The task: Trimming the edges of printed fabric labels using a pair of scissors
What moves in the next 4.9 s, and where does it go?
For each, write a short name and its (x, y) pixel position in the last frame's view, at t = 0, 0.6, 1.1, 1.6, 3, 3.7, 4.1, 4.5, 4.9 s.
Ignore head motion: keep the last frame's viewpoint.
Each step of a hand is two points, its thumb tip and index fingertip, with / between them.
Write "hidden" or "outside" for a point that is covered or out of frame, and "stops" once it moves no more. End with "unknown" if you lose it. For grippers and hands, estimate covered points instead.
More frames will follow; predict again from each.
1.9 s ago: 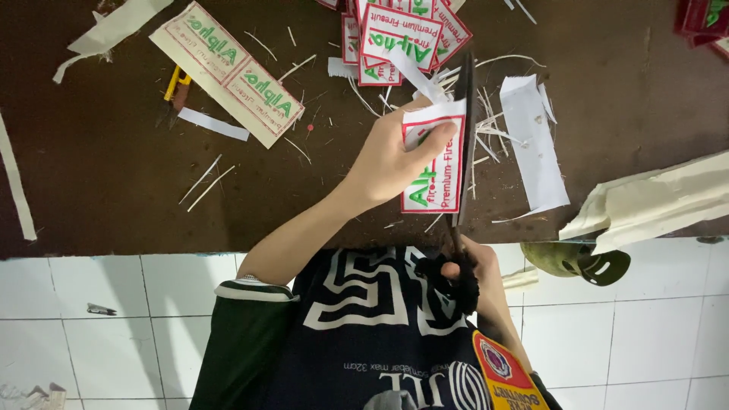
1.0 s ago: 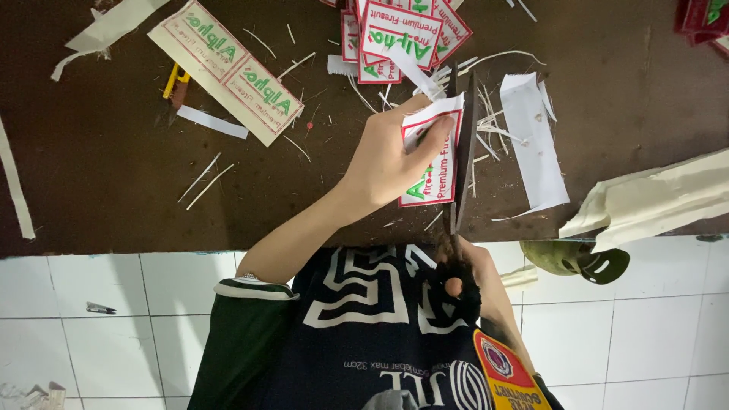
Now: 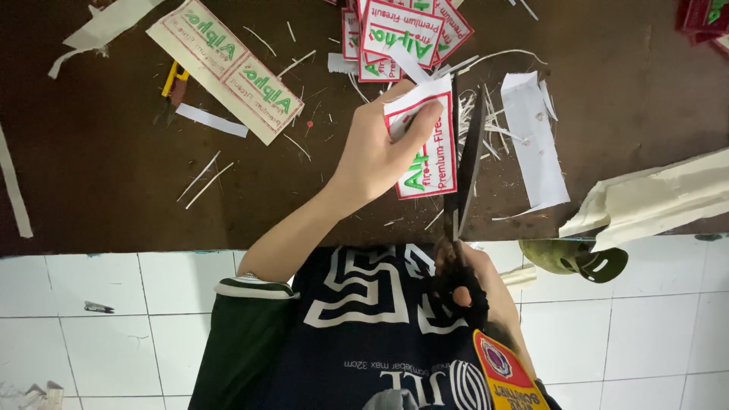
large black scissors: (456, 216) (453, 218) (457, 215) (453, 217) (444, 217) stops
red-bordered Alpha fabric label: (423, 140) (421, 140) (417, 144) (392, 153) (381, 161) (376, 161) (374, 159) (376, 160) (379, 164)
left hand: (439, 114)/(438, 120) (440, 105)/(437, 112) (431, 124)/(429, 124) (417, 134)/(418, 124) (415, 143)/(406, 138) (414, 145)/(404, 136) (410, 140)/(400, 137) (412, 140)/(402, 137) (416, 144)/(404, 140)
right hand: (463, 303)/(441, 275) (454, 300)/(445, 276) (455, 291)/(454, 279) (462, 299)/(443, 274) (456, 308)/(452, 277) (452, 298)/(450, 273) (444, 292)/(449, 274) (446, 299)/(446, 274) (454, 303)/(443, 276)

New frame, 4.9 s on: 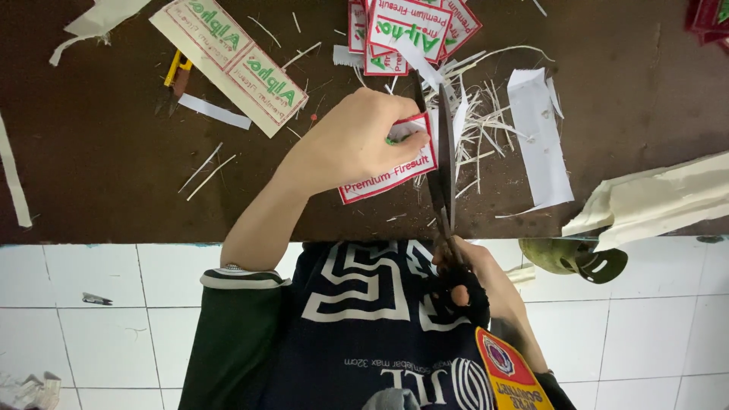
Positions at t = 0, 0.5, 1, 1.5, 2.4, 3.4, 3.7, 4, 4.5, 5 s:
large black scissors: (447, 212) (446, 210) (446, 209) (448, 208) (464, 216) (458, 213) stops
red-bordered Alpha fabric label: (385, 157) (384, 157) (384, 156) (385, 155) (429, 103) (405, 127) (405, 130) stops
left hand: (423, 138)/(410, 134) (426, 140)/(412, 136) (426, 135)/(414, 133) (421, 132)/(407, 137) (403, 93)/(393, 98) (457, 166)/(457, 148) (455, 168)/(455, 147) (453, 167)/(455, 146) (450, 169)/(454, 147) (452, 166)/(461, 144)
right hand: (458, 299)/(446, 272) (455, 290)/(448, 270) (442, 283)/(452, 270) (437, 275)/(461, 270) (478, 291)/(445, 269) (468, 299)/(439, 267) (469, 297)/(441, 260) (464, 298)/(441, 264) (453, 284)/(447, 269) (446, 283)/(449, 268)

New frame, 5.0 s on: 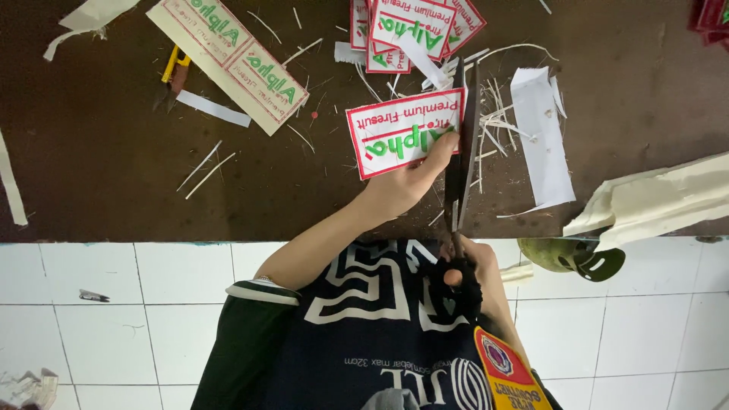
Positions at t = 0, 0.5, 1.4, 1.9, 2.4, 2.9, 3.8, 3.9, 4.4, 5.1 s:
large black scissors: (456, 210) (465, 211) (467, 209) (483, 204) (487, 204) (472, 205) (468, 235) (458, 220) (464, 200) (461, 201)
red-bordered Alpha fabric label: (407, 132) (423, 158) (420, 153) (440, 100) outside stops
Alpha fabric label with white margin: (264, 85) (264, 85) (264, 85) (264, 85) (264, 85) (240, 86) (301, 131) (333, 121) (407, 114) (402, 116)
Alpha fabric label with white margin: (199, 28) (199, 28) (199, 28) (199, 28) (199, 28) (190, 15) (376, 27) (436, 28) (510, 69) (506, 70)
left hand: (454, 165)/(463, 143) (451, 186)/(466, 168) (449, 180)/(461, 155) (437, 137)/(439, 128) outside (257, 62)/(214, 48) (319, 92)/(331, 64) (354, 93)/(364, 69) (443, 105)/(404, 91) (438, 107)/(407, 102)
right hand: (448, 283)/(450, 267) (475, 293)/(455, 263) (457, 275)/(453, 266) (486, 268)/(459, 257) (492, 263)/(462, 256) (463, 253)/(452, 257) (492, 319)/(459, 290) (485, 305)/(444, 269) (485, 278)/(447, 259) (477, 273)/(460, 263)

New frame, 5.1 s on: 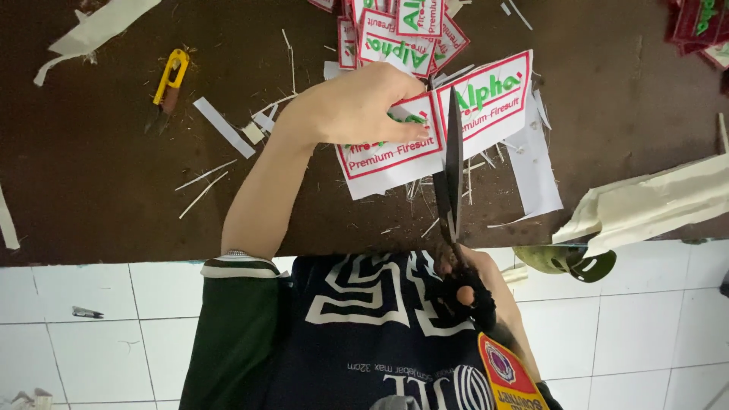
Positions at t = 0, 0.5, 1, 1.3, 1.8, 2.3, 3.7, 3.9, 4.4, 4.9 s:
large black scissors: (451, 219) (450, 217) (452, 222) (456, 221) (457, 219) (457, 221) (465, 229) (464, 224) (471, 219) (470, 219)
Alpha fabric label with white margin: (390, 142) (390, 144) (399, 166) (401, 166) (406, 161) (411, 173) (453, 87) (460, 105) (469, 113) (469, 112)
Alpha fabric label with white margin: (486, 102) (488, 108) (492, 130) (494, 132) (498, 132) (425, 109) stops
left hand: (425, 132)/(394, 128) (425, 135)/(397, 129) (438, 145)/(398, 135) (444, 148)/(399, 132) (448, 142)/(407, 134) (452, 152)/(407, 143) (453, 61)/(441, 38) (464, 78)/(449, 69) (481, 132)/(473, 119) (475, 136)/(461, 139)
right hand: (467, 291)/(453, 279) (460, 290)/(458, 281) (469, 299)/(444, 280) (473, 295)/(458, 281) (462, 289)/(457, 284) (472, 291)/(455, 275) (486, 307)/(441, 277) (455, 296)/(445, 276) (478, 305)/(444, 266) (479, 302)/(446, 268)

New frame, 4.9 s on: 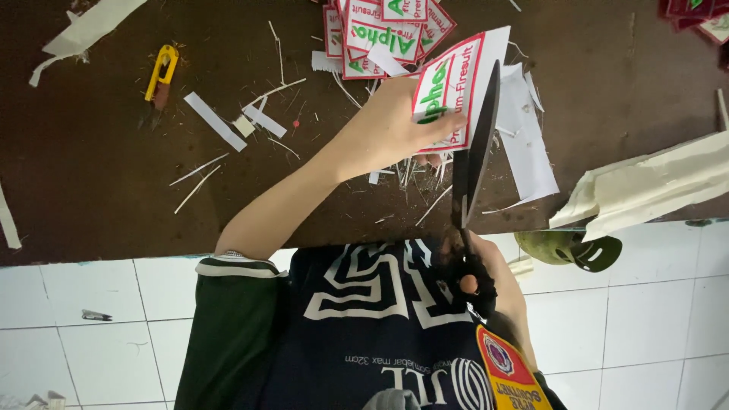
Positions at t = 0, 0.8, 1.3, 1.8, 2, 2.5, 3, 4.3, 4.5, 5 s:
Alpha fabric label with white margin: (453, 93) (454, 92) (451, 90) (458, 113) (458, 113) (456, 116) (460, 136) (442, 96) (445, 104) (435, 97)
left hand: (460, 117)/(447, 121) (459, 116)/(447, 121) (460, 117)/(454, 121) (466, 126)/(463, 116) (464, 120)/(461, 114) (469, 110)/(465, 107) (477, 129)/(480, 124) (463, 118)/(466, 129) (466, 121)/(466, 134) (470, 123)/(470, 102)
right hand: (472, 286)/(441, 256) (472, 280)/(459, 265) (461, 270)/(465, 262) (461, 278)/(454, 265) (457, 272)/(457, 264) (457, 274)/(461, 267) (460, 272)/(450, 260) (465, 285)/(438, 251) (468, 288)/(441, 249) (476, 297)/(438, 260)

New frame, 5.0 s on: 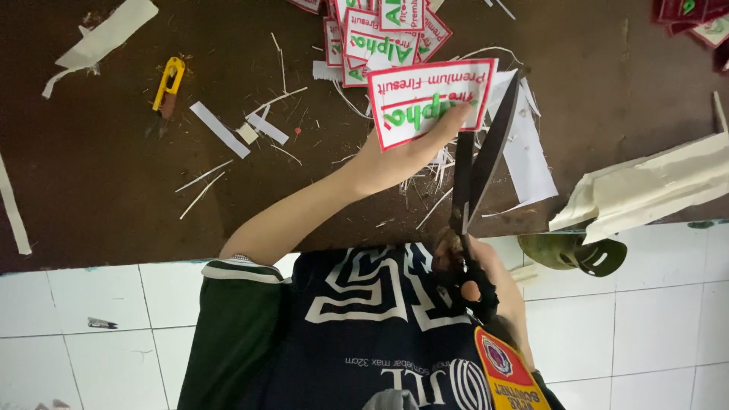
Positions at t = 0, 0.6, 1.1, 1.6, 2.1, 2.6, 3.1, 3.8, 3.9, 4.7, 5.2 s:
large black scissors: (464, 212) (468, 206) (468, 207) (468, 203) (466, 198) (455, 214) (475, 202) (474, 209) stops
Alpha fabric label with white margin: (431, 102) (438, 116) (437, 115) (437, 116) (437, 116) (412, 85) (442, 89) (428, 116) (422, 140) (452, 158) (456, 162)
left hand: (465, 127)/(465, 106) (471, 135)/(470, 122) (470, 138)/(471, 130) (468, 139)/(473, 133) (465, 135)/(471, 132) (463, 107)/(455, 113) (420, 54)/(454, 48) (449, 115)/(455, 111) (447, 143)/(440, 134) (473, 131)/(476, 129) (478, 134)/(472, 133)
right hand: (474, 298)/(438, 262) (469, 290)/(444, 258) (471, 284)/(447, 258) (461, 275)/(453, 267) (452, 263)/(457, 266) (467, 298)/(436, 265) (472, 269)/(458, 260) (479, 287)/(469, 270) (481, 285)/(463, 266) (470, 288)/(447, 256) (472, 290)/(449, 261)

